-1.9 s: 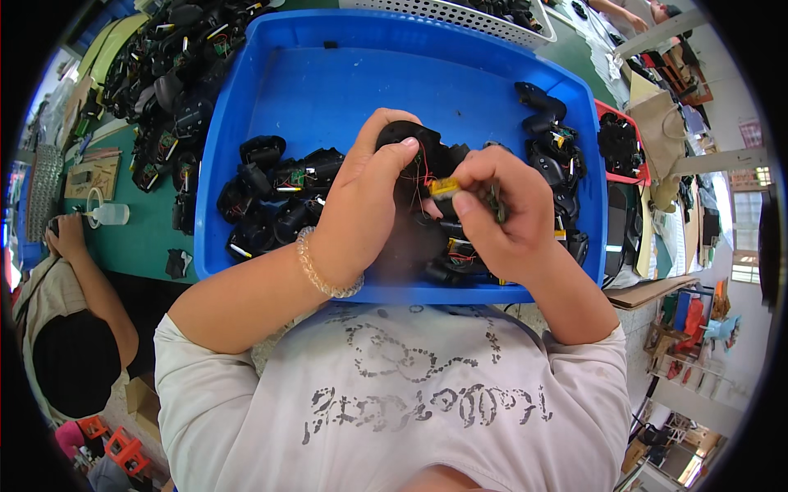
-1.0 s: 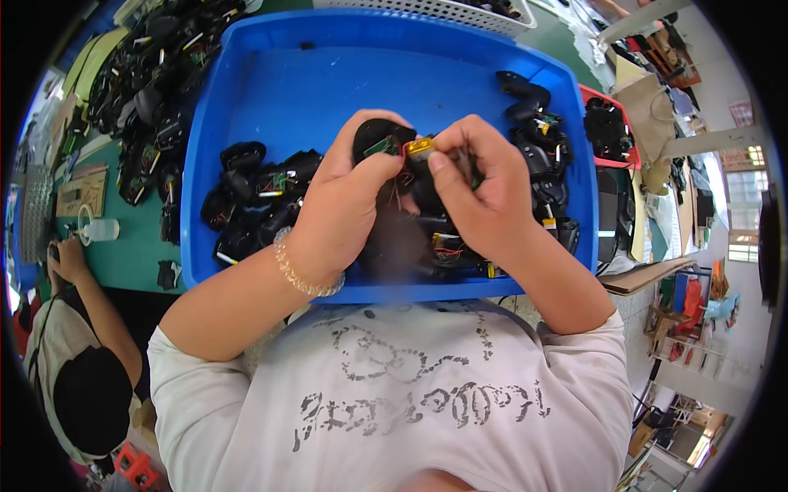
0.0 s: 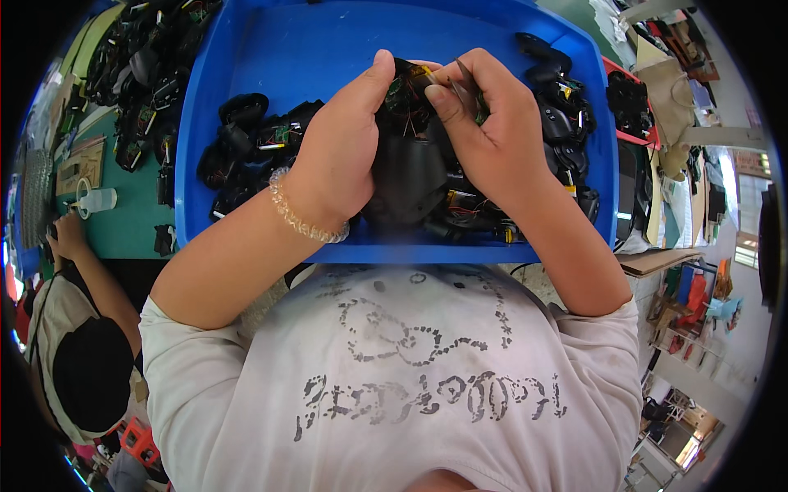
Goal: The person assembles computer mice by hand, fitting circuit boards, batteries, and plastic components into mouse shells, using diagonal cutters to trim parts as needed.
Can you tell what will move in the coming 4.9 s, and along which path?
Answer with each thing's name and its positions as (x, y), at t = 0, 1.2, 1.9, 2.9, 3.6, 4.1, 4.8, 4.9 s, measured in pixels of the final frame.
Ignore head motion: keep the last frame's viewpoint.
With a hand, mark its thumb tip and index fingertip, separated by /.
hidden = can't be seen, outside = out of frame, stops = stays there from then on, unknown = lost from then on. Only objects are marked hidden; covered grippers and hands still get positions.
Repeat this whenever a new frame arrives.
black mouse shell assembly: (409, 141) (409, 146) (402, 146) (420, 144) (412, 136) outside hidden hidden
black mouse shell assembly: (535, 102) (535, 102) (535, 102) (535, 102) (535, 102) (535, 102) (430, 135) (432, 144)
green-handled snips: (472, 96) (467, 114) (449, 116) (509, 123) (474, 127) (465, 115) (459, 107) (458, 106)
black foam pad stack: hidden hidden hidden (483, 63) (458, 50) outside (323, 11) (325, 13)
yellow and silver battery: (426, 79) (438, 80) (424, 82) (444, 101) (422, 103) hidden hidden hidden
left hand: (377, 54)/(431, 71) (395, 51)/(446, 79) (383, 57)/(428, 86) (374, 41)/(451, 60) (354, 43)/(432, 49) (279, 8)/outside (249, 10)/outside (256, 9)/(303, 1)
right hand: (434, 91)/(449, 87) (456, 114)/(458, 106) (445, 114)/(448, 106) (461, 116)/(429, 89) (425, 132)/(424, 89) outside (453, 148)/(446, 111) (454, 151)/(444, 112)

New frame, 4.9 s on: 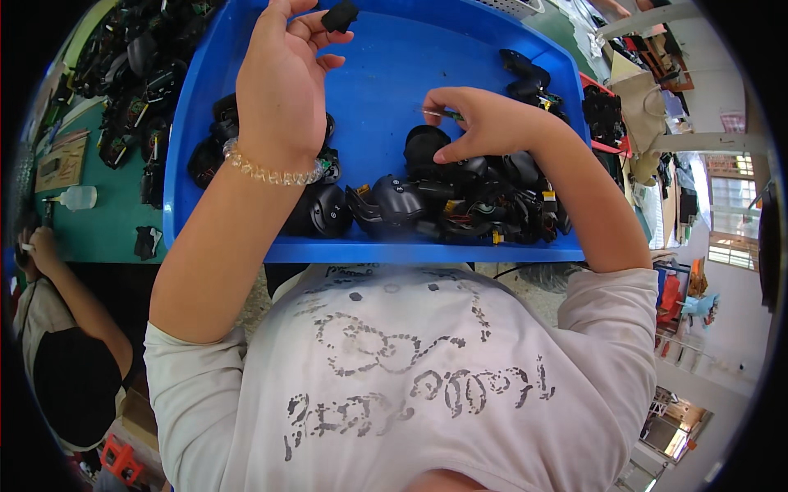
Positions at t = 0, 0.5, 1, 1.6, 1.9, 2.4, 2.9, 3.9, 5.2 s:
black mouse shell assembly: (427, 150) (362, 122) (344, 89) (345, 92) (363, 20) (391, 42) (418, 93) (425, 136) (412, 171)
green-handled snips: (448, 116) (469, 91) hidden hidden hidden hidden (485, 12) (486, 9) (456, 149)
black foam pad stack: (340, 16) (346, 25) outside (283, 2) (299, 1) (372, 48) (459, 128) hidden hidden
yellow and silver battery: hidden hidden (341, 75) (363, 60) (374, 52) (396, 38) (438, 82) (444, 90) (382, 155)
left hand: (276, 3)/(319, 2) (303, 8)/(332, 14) outside (241, 0)/outside (271, 1)/outside (421, 47)/(431, 38) (452, 92)/(452, 89) (449, 81)/(463, 117) (445, 148)/(453, 114)
right hand: (443, 158)/(434, 121) (438, 127)/(425, 86) (354, 92)/(354, 44) (317, 89)/(329, 63) (356, 35)/(370, 6) outside (440, 26)/(443, 28) (471, 44)/(461, 29) (461, 147)/(448, 97)

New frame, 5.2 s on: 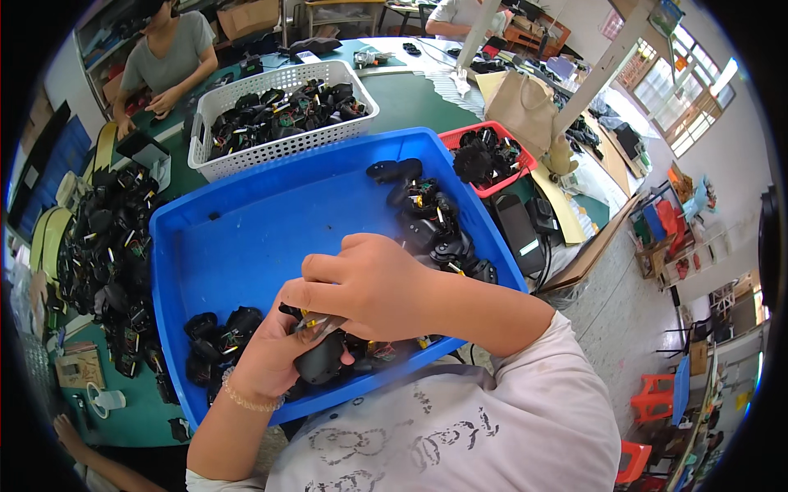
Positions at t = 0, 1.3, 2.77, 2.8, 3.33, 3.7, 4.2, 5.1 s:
black mouse shell assembly: (315, 344) (301, 335) (315, 344) (316, 344) (308, 348) (315, 357) (323, 362) (325, 370)
green-handled snips: (325, 325) (319, 298) (309, 298) (310, 299) (325, 321) hidden hidden (361, 363)
yellow and silver battery: (313, 321) (291, 285) hidden hidden hidden hidden hidden hidden
left hand: (320, 326)/(325, 286) (279, 296)/(291, 267) (286, 290)/(316, 287) (286, 289)/(316, 285) (287, 290)/(321, 293) (305, 301)/(331, 300) (318, 304)/(343, 310) (333, 336)/(345, 323)
right hand: (335, 314)/(295, 301) (317, 303)/(310, 282) (311, 305)/(316, 288) (312, 304)/(314, 287) (337, 308)/(319, 303) (360, 327)/(344, 319) (360, 334)/(343, 324) (366, 350)/(334, 337)

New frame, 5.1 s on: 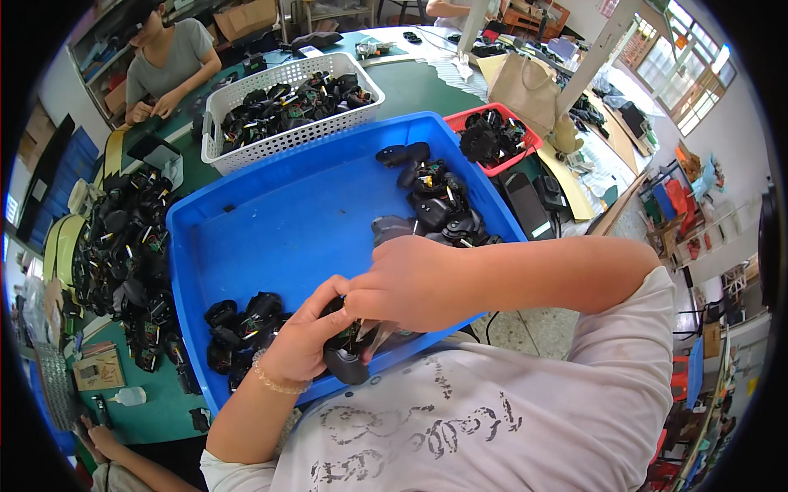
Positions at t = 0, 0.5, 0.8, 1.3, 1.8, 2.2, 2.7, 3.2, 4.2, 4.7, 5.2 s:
black mouse shell assembly: (345, 342) (343, 330) (341, 325) (339, 325) (336, 320) (320, 299) (327, 302) (330, 307) (312, 302) (313, 314) (306, 315)
green-handled snips: (379, 335) (367, 281) (355, 280) (361, 257) (417, 246) (348, 237) (345, 254) (348, 258) (381, 279) (384, 302) (372, 295)
black foam pad stack: hidden hidden hidden hidden hidden (339, 265) hidden hidden (336, 238) (353, 264) (345, 272)
small black foam strip: hidden hidden hidden hidden (334, 275) (306, 245) (325, 256) (327, 254) (360, 264) (366, 287) hidden
yellow and silver battery: hidden (339, 291) (329, 283) (333, 294) (324, 290) (300, 265) (318, 274) (324, 277) (296, 274) (305, 300) (294, 300)
left hand: (352, 308)/(363, 296) (346, 290)/(349, 289) (331, 279)/(336, 279) (347, 291)/(351, 288) (335, 288)/(339, 284) (304, 259)/(310, 258) (325, 267)/(329, 266) (335, 271)/(336, 269) (300, 269)/(307, 253) (310, 302)/(318, 284) (309, 309)/(308, 291)
right hand: (384, 322)/(353, 309) (351, 302)/(352, 274) (351, 282)/(353, 271) (347, 274)/(361, 279) (378, 213)/(365, 229) (346, 243)/(351, 238) (339, 265)/(353, 255) (340, 268)/(355, 258) (365, 259)/(381, 296) (373, 269)/(374, 326) (361, 275)/(367, 303)

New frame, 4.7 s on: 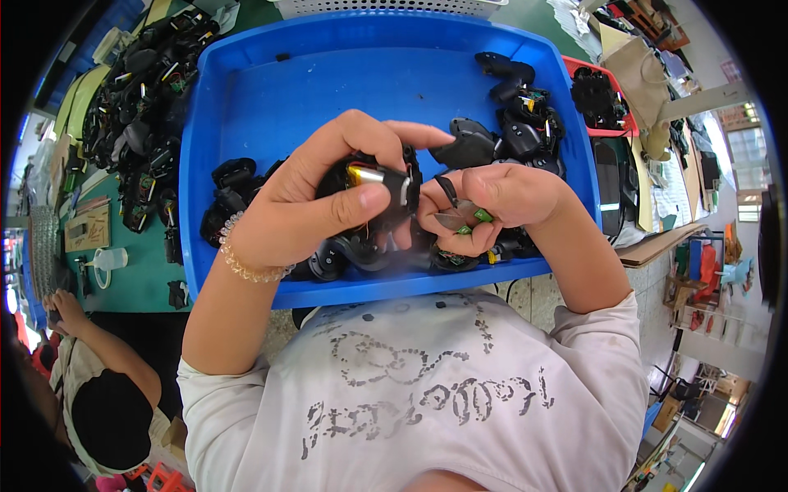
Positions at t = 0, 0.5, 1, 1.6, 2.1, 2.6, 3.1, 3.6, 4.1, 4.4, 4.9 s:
black mouse shell assembly: (372, 203) (357, 200) (364, 175) (357, 181) (345, 174) (370, 184) (385, 207) (384, 207) (387, 213) (389, 211) (384, 222)
green-handled snips: (463, 219) (449, 204) (433, 145) hidden hidden (463, 141) (433, 167) (456, 161) (450, 174) (447, 174) (430, 191)
black foam pad stack: (461, 151) (429, 160) (409, 133) (397, 157) (390, 146) (427, 146) hidden hidden hidden hidden hidden
yellow and silver battery: (367, 177) (347, 173) (346, 141) (349, 143) (334, 134) (366, 141) (406, 158) (399, 157) (400, 161) (401, 159) hidden
left hand: (375, 183)/(392, 161) (367, 193)/(370, 167) (358, 149)/(354, 131) (357, 148)/(354, 132) (329, 135)/(339, 123) (365, 140)/(371, 132) (382, 129)/(415, 145) (357, 105)/(415, 134) (371, 120)/(418, 149) (377, 121)/(416, 153) (389, 136)/(423, 162)
right hand: (470, 170)/(433, 243) (450, 172)/(437, 211) (409, 154)/(421, 174) (400, 180)/(395, 188) (423, 148)/(416, 168) (418, 159)/(444, 126) (411, 168)/(403, 139) (418, 157)/(420, 143) (419, 168)/(418, 154) (420, 169)/(415, 153) (425, 188)/(410, 169)

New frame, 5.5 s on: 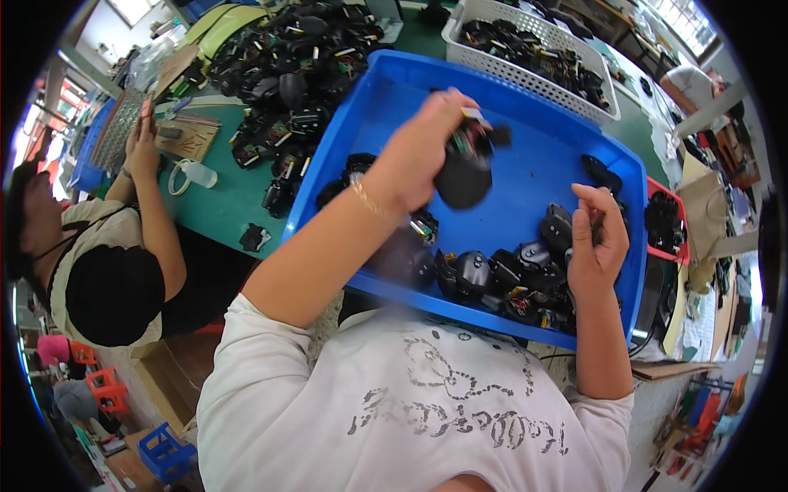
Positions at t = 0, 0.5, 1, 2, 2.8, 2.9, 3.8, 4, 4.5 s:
black mouse shell assembly: (463, 160) (425, 10) hidden hidden hidden hidden hidden hidden hidden
black mouse shell assembly: (557, 230) hidden hidden (555, 162) (524, 189) (515, 185) (548, 200) (547, 211) (534, 191)
green-handled snips: (596, 226) (575, 215) (613, 217) (595, 194) hidden hidden hidden hidden hidden
black foam pad stack: (499, 137) hidden hidden (515, 178) hidden hidden hidden hidden hidden
left hand: (450, 90)/(476, 102) outside outside (498, 136)/(512, 157) (513, 143)/(538, 173) (508, 149)/(531, 167) (539, 169)/(540, 171) (529, 156)/(544, 164) (513, 145)/(545, 170)
right hand: (569, 209)/(573, 193) (555, 205)/(554, 191) (595, 199)/(599, 190) (565, 183)/(577, 169) (523, 222)/(524, 192) (514, 230)/(513, 198) (544, 210)/(563, 191) (539, 215)/(564, 199) (533, 209)/(557, 192)

